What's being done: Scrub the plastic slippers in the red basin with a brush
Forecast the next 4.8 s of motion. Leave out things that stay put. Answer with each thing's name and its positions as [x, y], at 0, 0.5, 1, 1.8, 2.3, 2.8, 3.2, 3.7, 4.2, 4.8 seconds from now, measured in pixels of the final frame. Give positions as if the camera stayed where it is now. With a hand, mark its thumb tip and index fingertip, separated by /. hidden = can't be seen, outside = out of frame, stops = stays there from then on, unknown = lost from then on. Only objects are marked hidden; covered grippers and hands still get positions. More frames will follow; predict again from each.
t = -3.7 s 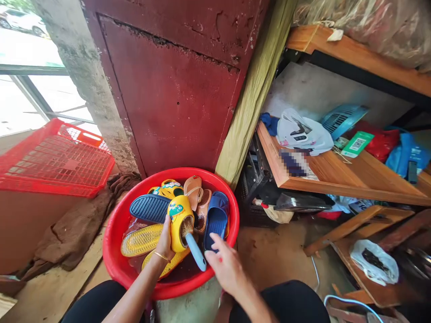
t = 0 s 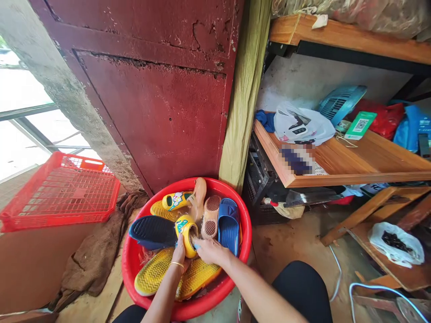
blue-handled scrub brush: [197, 242] [205, 247] [208, 261] [229, 234] [230, 235] [230, 232] [231, 231] [233, 232] [230, 232] [213, 246]
yellow clog with green cartoon: [186, 233] [187, 231] [190, 233] [197, 215] [204, 213] [210, 211] stops
yellow clog with green cartoon: [197, 276] [197, 276] [197, 276] [197, 276] [197, 276] [205, 274] [205, 270] [202, 262] [187, 247] [181, 227]
left hand: [184, 233]/[193, 234] [185, 232]/[195, 235] [186, 232]/[194, 232] [199, 234]/[189, 218] unknown
right hand: [200, 252]/[196, 247] [219, 262]/[211, 253] [227, 275]/[220, 274] [237, 258]/[231, 248] [237, 258]/[231, 248] [238, 258]/[231, 248] [239, 258]/[232, 248] [239, 258]/[231, 250] [238, 259]/[230, 251] [236, 265]/[229, 252]

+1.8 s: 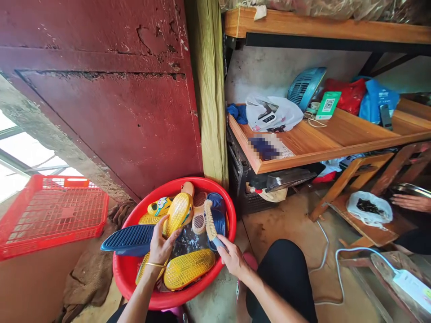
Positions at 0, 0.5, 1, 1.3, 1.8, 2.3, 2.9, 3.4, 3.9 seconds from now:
blue-handled scrub brush: [211, 226] [212, 227] [212, 224] [213, 223] [215, 223] [212, 224] [198, 239] [189, 242] [180, 253]
yellow clog with green cartoon: [178, 214] [188, 210] [195, 208] stops
yellow clog with green cartoon: [189, 268] [189, 268] [196, 266] [194, 263] [189, 255] [174, 245] [169, 227] [171, 231] [170, 234]
right hand: [219, 246]/[216, 238] [219, 246]/[215, 238] [219, 245]/[216, 238] [220, 245]/[217, 238] [220, 245]/[216, 240] [219, 246]/[214, 241] [221, 252]/[214, 242] [198, 250]/[194, 249] [189, 268]/[181, 250]

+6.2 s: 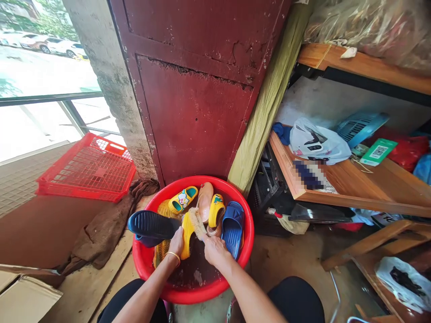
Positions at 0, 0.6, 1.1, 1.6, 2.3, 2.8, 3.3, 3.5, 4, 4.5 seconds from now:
blue-handled scrub brush: [199, 226] [203, 260] [195, 240] [206, 255] [206, 264] [199, 252] [205, 243] [201, 247] [211, 269] [224, 254]
yellow clog with green cartoon: [187, 235] [187, 232] [188, 234] [190, 235] [192, 233] [190, 235] [191, 237] [192, 239] [193, 232] [192, 216]
right hand: [210, 248]/[203, 238] [223, 286]/[212, 280] [200, 253]/[194, 251] [224, 268]/[217, 265] [223, 283]/[210, 279] [212, 271]/[201, 259] [212, 266]/[204, 248] [208, 263]/[203, 249] [235, 287]/[221, 285] [239, 287]/[228, 267]

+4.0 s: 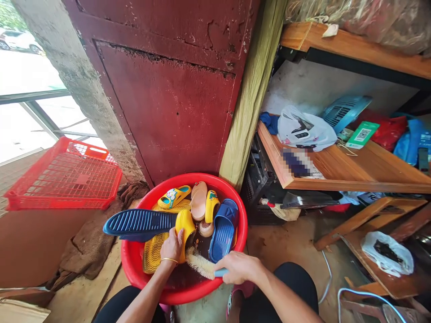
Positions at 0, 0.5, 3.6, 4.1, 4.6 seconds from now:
blue-handled scrub brush: [204, 266] [217, 250] [205, 257] [185, 242] [189, 252]
yellow clog with green cartoon: [185, 231] [183, 215] [185, 206] stops
yellow two-strap sandal: [154, 252] hidden hidden [171, 238] [170, 234]
left hand: [181, 231]/[177, 232] [177, 227]/[174, 216] unknown
right hand: [228, 281]/[215, 281] [232, 280]/[221, 262] [216, 287]/[209, 268] [207, 271]/[194, 251] [199, 290]/[191, 266]

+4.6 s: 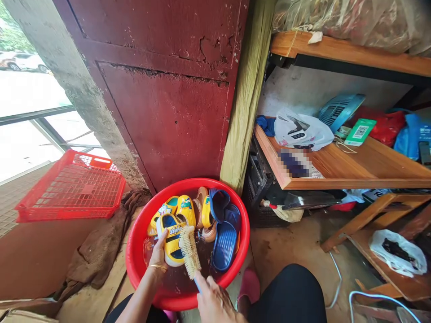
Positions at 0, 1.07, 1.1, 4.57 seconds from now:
blue-handled scrub brush: [192, 257] [202, 230] [198, 230] [209, 249]
yellow two-strap sandal: [172, 240] [186, 258] [185, 259] [184, 262]
left hand: [172, 232]/[177, 229] [188, 238]/[198, 240] [189, 239]/[198, 241] [177, 238]/[171, 239]
right hand: [202, 295]/[194, 271] [212, 262]/[206, 245] [207, 261]/[201, 246] [226, 270]/[217, 257]

